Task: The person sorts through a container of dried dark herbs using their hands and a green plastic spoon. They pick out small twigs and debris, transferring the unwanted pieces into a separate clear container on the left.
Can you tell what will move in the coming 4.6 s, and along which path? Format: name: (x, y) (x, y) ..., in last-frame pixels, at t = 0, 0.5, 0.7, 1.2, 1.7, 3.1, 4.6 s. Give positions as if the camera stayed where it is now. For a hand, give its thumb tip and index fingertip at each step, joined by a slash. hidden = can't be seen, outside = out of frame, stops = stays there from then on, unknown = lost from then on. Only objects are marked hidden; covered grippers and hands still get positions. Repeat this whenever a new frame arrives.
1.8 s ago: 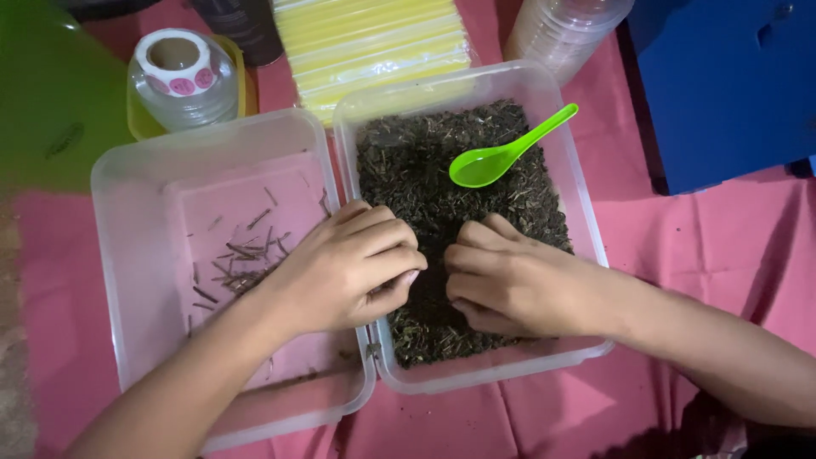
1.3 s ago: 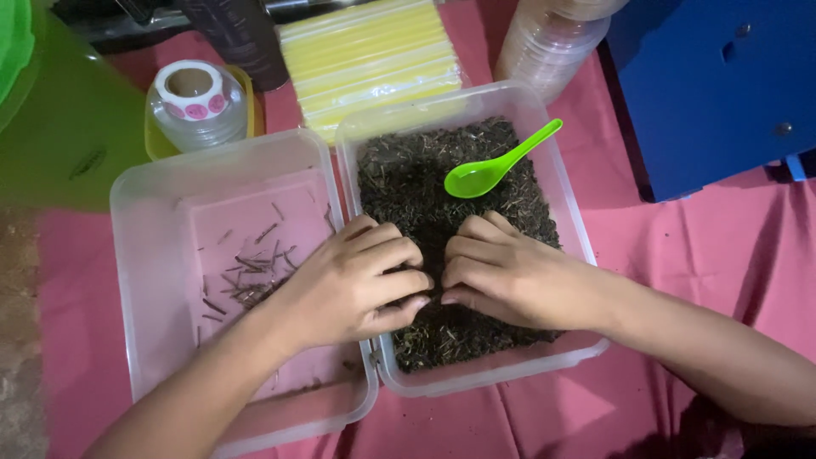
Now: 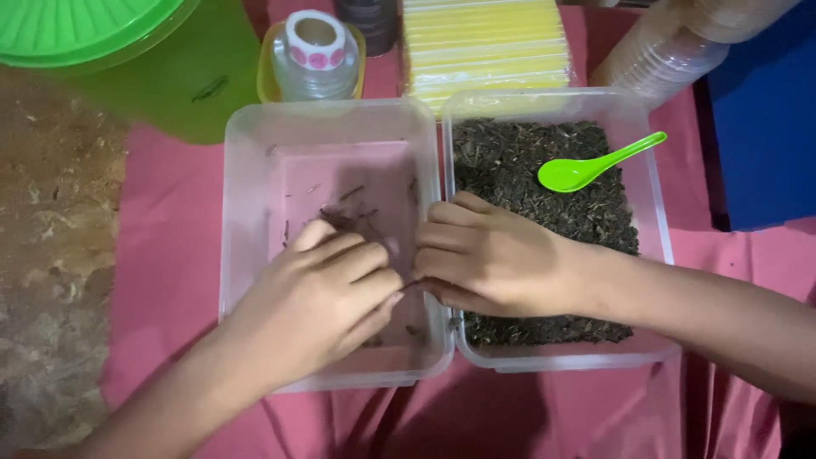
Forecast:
left hand: (395, 297)/(387, 294) (361, 287)/(349, 301) (409, 298)/(399, 298) (522, 303)/(509, 302) (522, 312)/(510, 307) (351, 303)/(341, 314) (565, 314)/(552, 306)
right hand: (419, 291)/(421, 274) (442, 271)/(450, 258) (482, 272)/(495, 262) (566, 336)/(567, 309) (568, 312)/(586, 310) (376, 318)/(396, 299) (623, 289)/(645, 286)

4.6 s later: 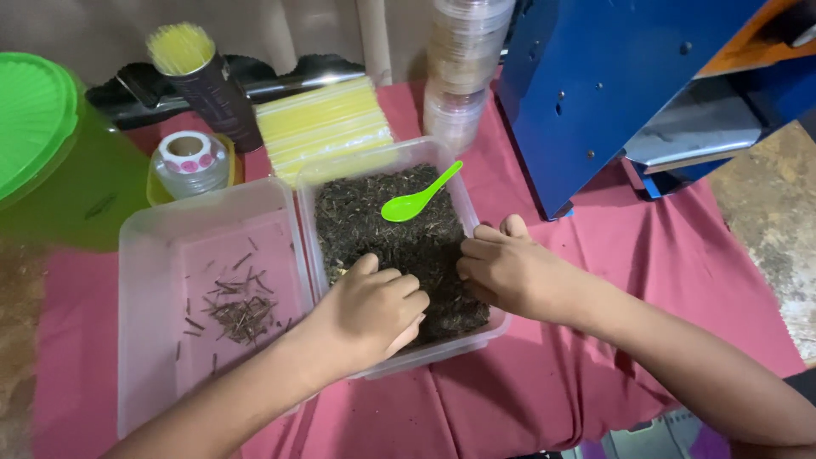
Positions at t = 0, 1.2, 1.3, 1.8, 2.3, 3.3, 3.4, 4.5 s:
left hand: (418, 318)/(406, 314) (274, 355)/(269, 350) (284, 351)/(280, 345) (373, 316)/(363, 311) (406, 308)/(390, 311) (372, 318)/(359, 321) (372, 317)/(359, 322) (363, 318)/(358, 302)
right hand: (466, 286)/(478, 279) (310, 326)/(314, 319) (332, 314)/(339, 305) (447, 269)/(453, 266) (478, 263)/(497, 269) (460, 228)/(461, 223) (449, 243)/(444, 245) (378, 298)/(369, 299)

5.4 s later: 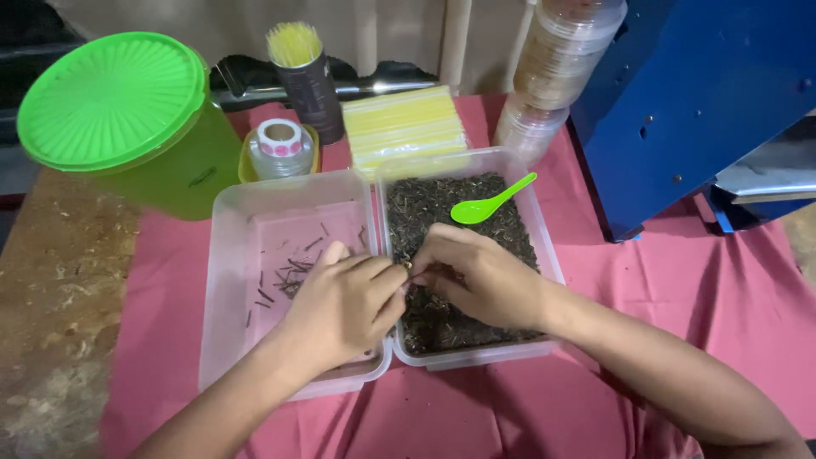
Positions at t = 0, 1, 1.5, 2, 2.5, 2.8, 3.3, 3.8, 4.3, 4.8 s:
thin light brown twig: hidden hidden hidden hidden hidden hidden (451, 216) (440, 222) (431, 220) (437, 215)
left hand: (406, 290)/(391, 294) (366, 272)/(363, 266) (333, 233)/(331, 210) (322, 242)/(319, 229) (327, 218)/(330, 235) (366, 238)/(360, 251) (438, 258)/(433, 251) (455, 244)/(433, 241) (417, 232)/(416, 239) (412, 237)/(406, 248)
right hand: (418, 280)/(418, 276) (413, 272)/(414, 264) (404, 282)/(399, 274) (398, 277)/(406, 267) (471, 207)/(458, 213) (468, 204)/(465, 215) (463, 207)/(454, 211) (447, 202)/(442, 200) (460, 199)/(447, 204) (465, 207)/(447, 198)

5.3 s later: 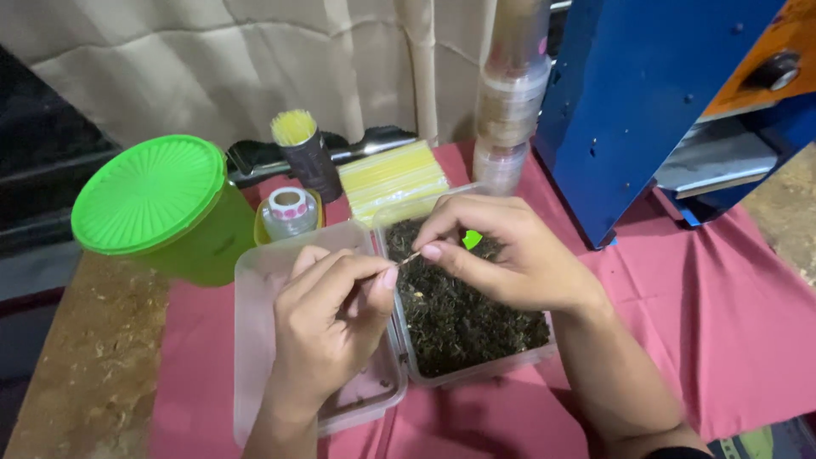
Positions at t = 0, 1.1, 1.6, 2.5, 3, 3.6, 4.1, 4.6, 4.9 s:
thin light brown twig: (409, 259) (420, 275) (416, 280) (412, 275) (412, 271) (410, 270) (411, 280) (412, 295) (416, 301)
left hand: (391, 273)/(396, 280) (413, 292)/(412, 279) (412, 297)/(402, 284) (405, 289)/(404, 285) (409, 293)/(396, 279) (399, 290)/(394, 272) (391, 293)/(400, 282) (388, 294)/(397, 295) (395, 297)/(399, 301)
right hand: (423, 250)/(419, 252) (435, 269)/(436, 269) (428, 273)/(428, 276) (421, 267)/(424, 273) (430, 258)/(433, 266) (426, 263)/(433, 271) (427, 276)/(433, 284) (430, 295)/(421, 296) (437, 299)/(434, 302)

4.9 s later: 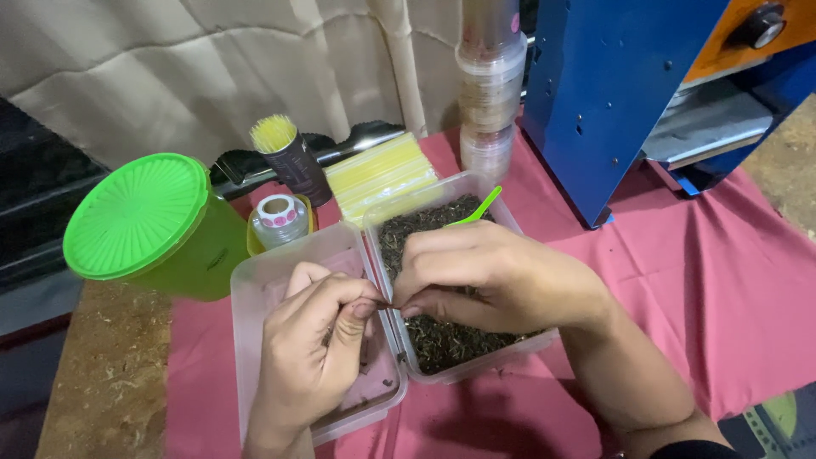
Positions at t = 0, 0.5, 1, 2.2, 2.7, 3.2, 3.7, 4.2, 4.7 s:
thin light brown twig: (389, 307) (385, 302) (376, 295) (391, 284) (395, 279) (375, 284) (367, 278) (276, 350) (283, 326)
left hand: (367, 305)/(376, 306) (366, 304)/(378, 306) (361, 300)/(375, 291) (372, 294)/(377, 279) (383, 295)/(381, 286) (343, 301)/(354, 297) (324, 301)/(333, 299) (258, 363)/(259, 370) (257, 333)/(261, 343)
right hand: (406, 304)/(404, 307) (405, 306)/(398, 303) (408, 290)/(383, 286) (409, 284)/(409, 282) (409, 282)/(412, 272) (402, 283)/(404, 273) (401, 264)/(407, 265) (303, 342)/(299, 340) (297, 316)/(299, 313)

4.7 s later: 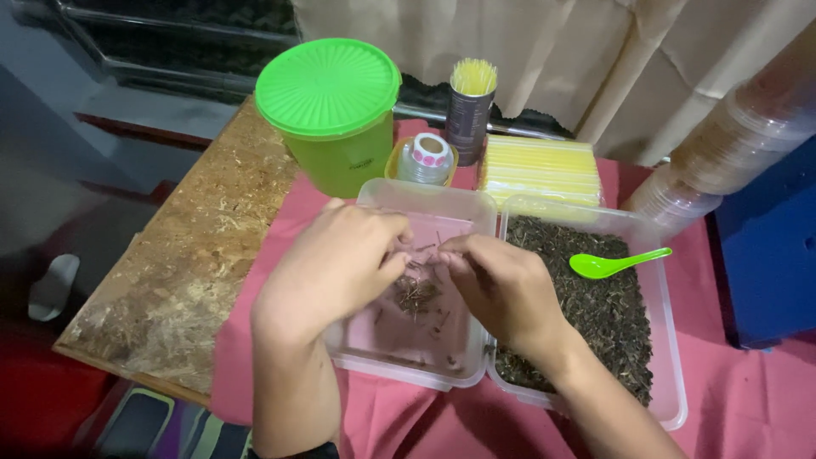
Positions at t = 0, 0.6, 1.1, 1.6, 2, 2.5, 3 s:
green plastic spoon: (616, 265) (616, 265) (616, 265) (616, 265) (616, 265) (606, 268) (645, 250)
left hand: (396, 251)/(391, 262) (430, 265)/(409, 271) (512, 299)/(502, 284) (550, 306)/(529, 292) (547, 304)/(527, 294) stops
right hand: (445, 259)/(441, 257) (474, 257)/(477, 261) (546, 282)/(566, 286) (661, 309)/(657, 299) (656, 279)/(651, 267) (636, 268)/(646, 259) (665, 235)/(641, 228)

